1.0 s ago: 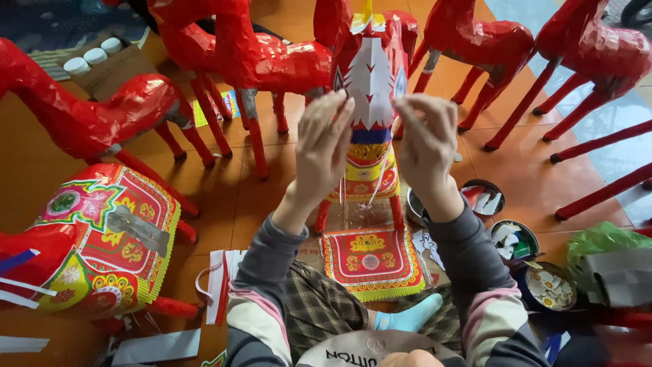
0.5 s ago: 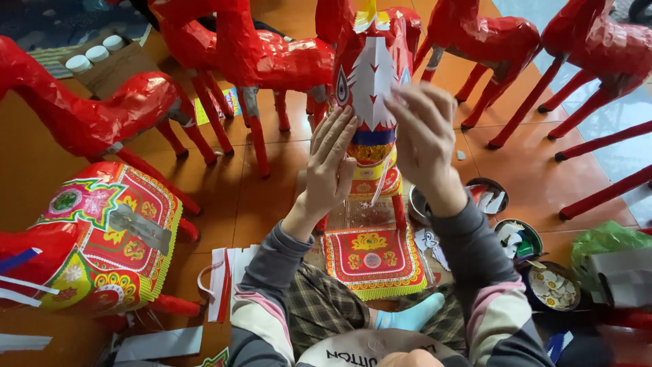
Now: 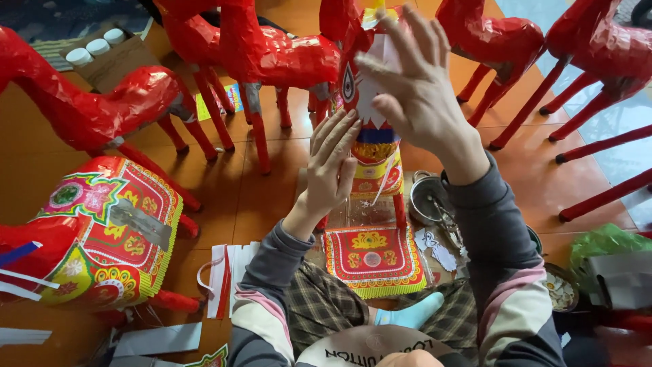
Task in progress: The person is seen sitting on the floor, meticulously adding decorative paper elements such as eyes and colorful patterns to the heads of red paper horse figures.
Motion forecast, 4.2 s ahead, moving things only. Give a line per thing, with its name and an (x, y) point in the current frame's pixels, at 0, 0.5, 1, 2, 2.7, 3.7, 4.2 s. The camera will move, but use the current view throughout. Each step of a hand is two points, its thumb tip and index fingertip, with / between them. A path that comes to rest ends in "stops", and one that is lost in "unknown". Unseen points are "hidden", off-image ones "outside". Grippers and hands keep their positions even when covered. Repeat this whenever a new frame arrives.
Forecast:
metal plier stapler: hidden hidden hidden hidden hidden (484, 281) (535, 67)
left hand: (354, 157)/(359, 125) (357, 158)/(360, 124) (354, 184)/(347, 142) (357, 263)/(356, 264) (394, 294)/(394, 294) (331, 227)/(337, 227) (363, 162)/(344, 114)
right hand: (377, 102)/(351, 61) (399, 168)/(390, 120) (470, 223)/(466, 219) (519, 311)/(509, 319) (506, 328)/(508, 320) (492, 278)/(493, 277) (525, 58)/(520, 59)

